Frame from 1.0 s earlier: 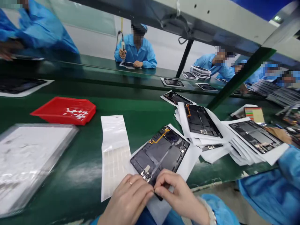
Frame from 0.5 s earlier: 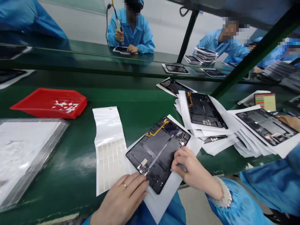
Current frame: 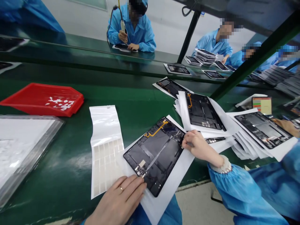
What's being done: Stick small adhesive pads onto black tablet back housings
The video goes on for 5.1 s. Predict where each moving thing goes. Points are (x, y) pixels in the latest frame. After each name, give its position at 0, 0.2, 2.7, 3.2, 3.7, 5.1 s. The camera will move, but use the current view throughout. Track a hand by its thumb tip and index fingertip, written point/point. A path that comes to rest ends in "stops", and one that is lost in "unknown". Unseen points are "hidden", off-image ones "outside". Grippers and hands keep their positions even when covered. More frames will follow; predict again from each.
black tablet housing on white sheet: (155, 154) (155, 154) (48, 81) stops
black tablet housing on white sheet: (204, 112) (204, 112) (159, 77) (146, 98) (97, 175) (97, 175)
white backing sheet of adhesive pads: (106, 150) (106, 150) (106, 150) (106, 150) (108, 146) (105, 144)
right hand: (185, 144)/(184, 149) (186, 146)/(183, 150) (173, 73)/(174, 73) unknown

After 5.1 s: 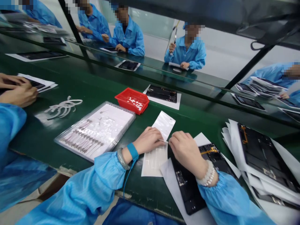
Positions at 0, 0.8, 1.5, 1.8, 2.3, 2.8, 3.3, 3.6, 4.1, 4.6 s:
black tablet housing on white sheet: (199, 178) (206, 170) (204, 169) (204, 169) (204, 170) (205, 174) (208, 174) (207, 173) stops
small grey adhesive pad: (167, 142) (181, 180) (181, 180) (181, 180) (181, 179) (183, 178) (184, 178) (184, 178) (184, 178) hidden
left hand: (164, 143)/(162, 141) (177, 186)/(180, 186) (175, 185)/(180, 185) (175, 185)/(179, 185) (174, 187)/(181, 181) (177, 187)/(180, 182) (180, 188)/(182, 182) stops
right hand: (173, 141)/(172, 146) (185, 177)/(184, 183) (185, 176)/(184, 183) (184, 177)/(184, 183) (184, 178)/(183, 183) (200, 168)/(196, 167) (195, 168)/(192, 170) stops

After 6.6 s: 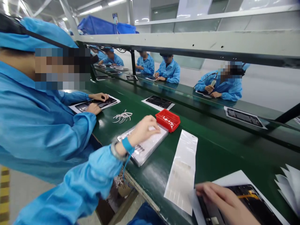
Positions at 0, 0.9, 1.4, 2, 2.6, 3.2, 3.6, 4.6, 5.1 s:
black tablet housing on white sheet: (239, 207) (243, 207) (243, 207) (243, 207) (243, 207) outside (224, 223) (241, 163) (206, 126)
small grey adhesive pad: hidden hidden hidden hidden hidden (219, 217) (219, 217) (231, 160) hidden
tiny wired coin component: (159, 131) (161, 162) (162, 160) (163, 162) (196, 181) hidden hidden hidden hidden
left hand: (159, 133)/(157, 134) (157, 164)/(161, 157) (158, 163)/(162, 161) (160, 164)/(164, 163) (195, 184)/(195, 190) outside outside unknown
right hand: (201, 189)/(197, 195) (165, 165)/(164, 171) (166, 163)/(164, 167) (166, 164)/(166, 171) (199, 181)/(199, 189) outside outside (299, 159)/(294, 157) (267, 146)/(270, 145)

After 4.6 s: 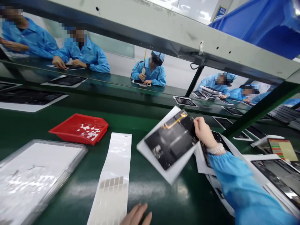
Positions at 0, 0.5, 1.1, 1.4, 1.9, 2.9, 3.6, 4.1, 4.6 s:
black tablet housing on white sheet: (172, 139) (146, 117) stops
black tablet housing on white sheet: (217, 142) (217, 142) (216, 149) (216, 149) (199, 218) outside outside (163, 224) (163, 224)
white backing sheet of adhesive pads: (114, 178) (114, 178) (114, 178) (114, 178) (114, 178) (117, 184) (109, 197) stops
small grey adhesive pad: hidden hidden hidden hidden hidden (122, 183) (145, 192) outside outside
right hand: (192, 124)/(191, 123) (180, 120)/(182, 118) (231, 149)/(235, 151) (226, 151)/(230, 154) (219, 185)/(223, 193) (128, 180)/(127, 183) (146, 191)/(148, 198) (155, 221)/outside (155, 221)/outside

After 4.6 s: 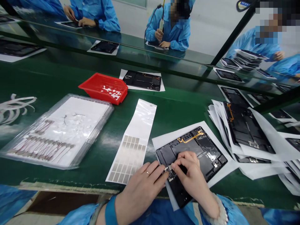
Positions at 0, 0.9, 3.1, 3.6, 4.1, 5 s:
black tablet housing on white sheet: (192, 162) (193, 165) hidden (183, 162) stops
tiny wired coin component: hidden hidden hidden (71, 148) (51, 148) (126, 147)
left hand: (164, 181)/(169, 174) (169, 183)/(171, 168) (65, 113)/(61, 113) (60, 145)/(68, 146) (40, 162)/(43, 149) (122, 147)/(122, 161)
right hand: (174, 163)/(173, 169) (189, 153)/(189, 158) unknown

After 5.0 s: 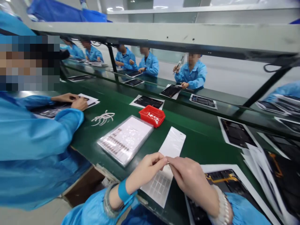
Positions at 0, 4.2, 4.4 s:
black tablet housing on white sheet: (285, 184) (234, 184) (235, 183)
left hand: (167, 159)/(163, 171) (168, 161)/(167, 160) (168, 160)/(165, 161)
right hand: (172, 165)/(165, 163) (226, 203)/(221, 195) (183, 168)/(178, 167)

